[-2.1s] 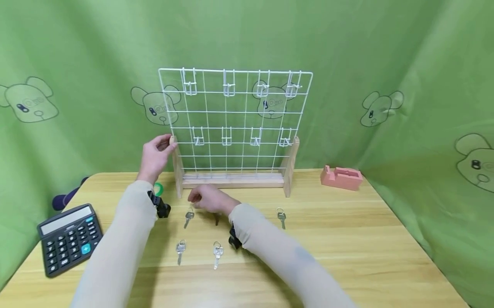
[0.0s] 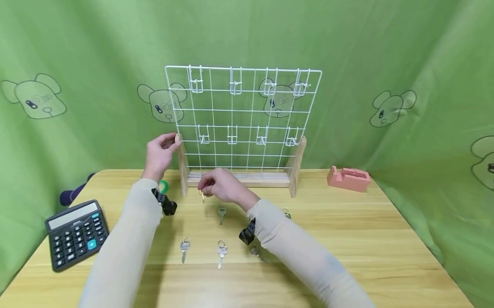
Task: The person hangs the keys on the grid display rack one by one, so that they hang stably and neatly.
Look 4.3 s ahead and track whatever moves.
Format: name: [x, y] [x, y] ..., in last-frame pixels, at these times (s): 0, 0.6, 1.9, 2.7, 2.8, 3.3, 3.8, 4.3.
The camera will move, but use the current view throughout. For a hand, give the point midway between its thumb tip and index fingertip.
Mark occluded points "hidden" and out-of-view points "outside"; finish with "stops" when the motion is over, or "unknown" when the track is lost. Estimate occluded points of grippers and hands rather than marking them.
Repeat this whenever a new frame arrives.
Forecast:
silver key with ring: [203, 196] [204, 178] [201, 150] [202, 136] [201, 133] [198, 112] [197, 95] [197, 90]
right hand: [213, 191] [216, 173] [213, 144] [212, 127] [211, 124] [210, 105] [209, 87] [210, 82]

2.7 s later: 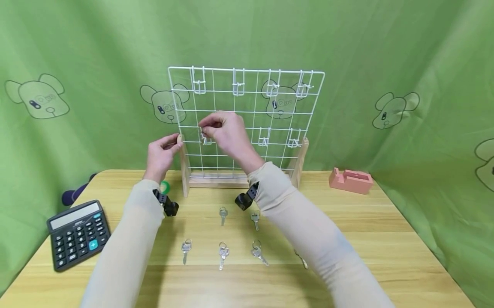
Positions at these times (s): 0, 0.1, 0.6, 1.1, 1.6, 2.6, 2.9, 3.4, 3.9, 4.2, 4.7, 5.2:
silver key with ring: [204, 137] [204, 134] [201, 113] [199, 96] [200, 91] stops
right hand: [214, 128] [214, 125] [213, 106] [211, 88] [212, 83] [215, 108] [224, 129] [234, 162] [241, 186] [240, 197] [239, 202] [237, 205]

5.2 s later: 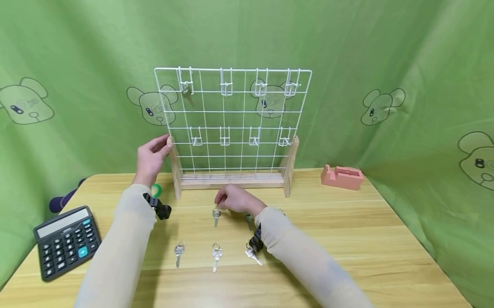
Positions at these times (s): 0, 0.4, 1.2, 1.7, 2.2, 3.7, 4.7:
silver key with ring: [216, 216] [216, 216] [219, 216] [219, 212] [220, 204] [224, 194] [227, 179]
right hand: [230, 205] [229, 208] [229, 207] [230, 203] [231, 197] [236, 185] [239, 170]

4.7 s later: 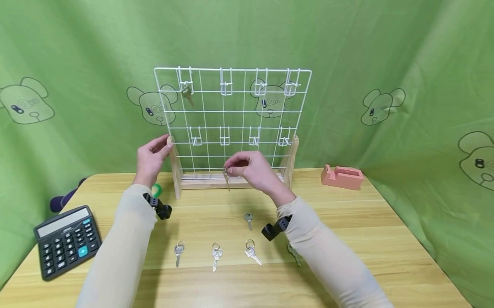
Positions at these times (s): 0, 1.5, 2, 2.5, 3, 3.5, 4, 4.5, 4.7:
silver key with ring: [227, 179] [231, 137] [231, 121] [231, 108] [231, 98] [229, 94] [226, 99] stops
right hand: [239, 170] [244, 128] [244, 114] [243, 100] [244, 88] [243, 88] [245, 98] [250, 123] [253, 133]

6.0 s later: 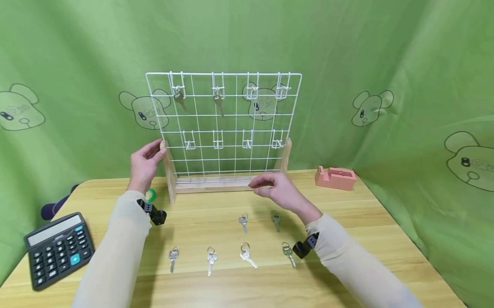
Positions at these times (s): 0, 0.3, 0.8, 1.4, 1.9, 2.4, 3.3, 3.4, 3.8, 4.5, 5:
silver key with ring: [243, 222] [243, 222] [243, 222] [243, 222] [243, 222] [243, 221] [243, 215] [244, 214] [246, 211] [247, 204] [249, 195]
right hand: [265, 188] [264, 197] [261, 207] [258, 210] [257, 213] [257, 213] [257, 207] [258, 206] [259, 203] [260, 196] [264, 188]

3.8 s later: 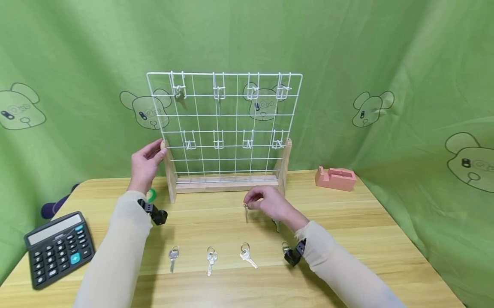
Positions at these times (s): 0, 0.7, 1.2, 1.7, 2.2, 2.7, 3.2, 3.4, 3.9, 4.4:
silver key with ring: [246, 211] [248, 205] [249, 195] [251, 189] [253, 177] [255, 166] [257, 154] [256, 150] [256, 137] [255, 121]
right hand: [259, 203] [261, 197] [264, 188] [265, 182] [268, 168] [270, 157] [271, 147] [271, 141] [272, 128] [271, 116]

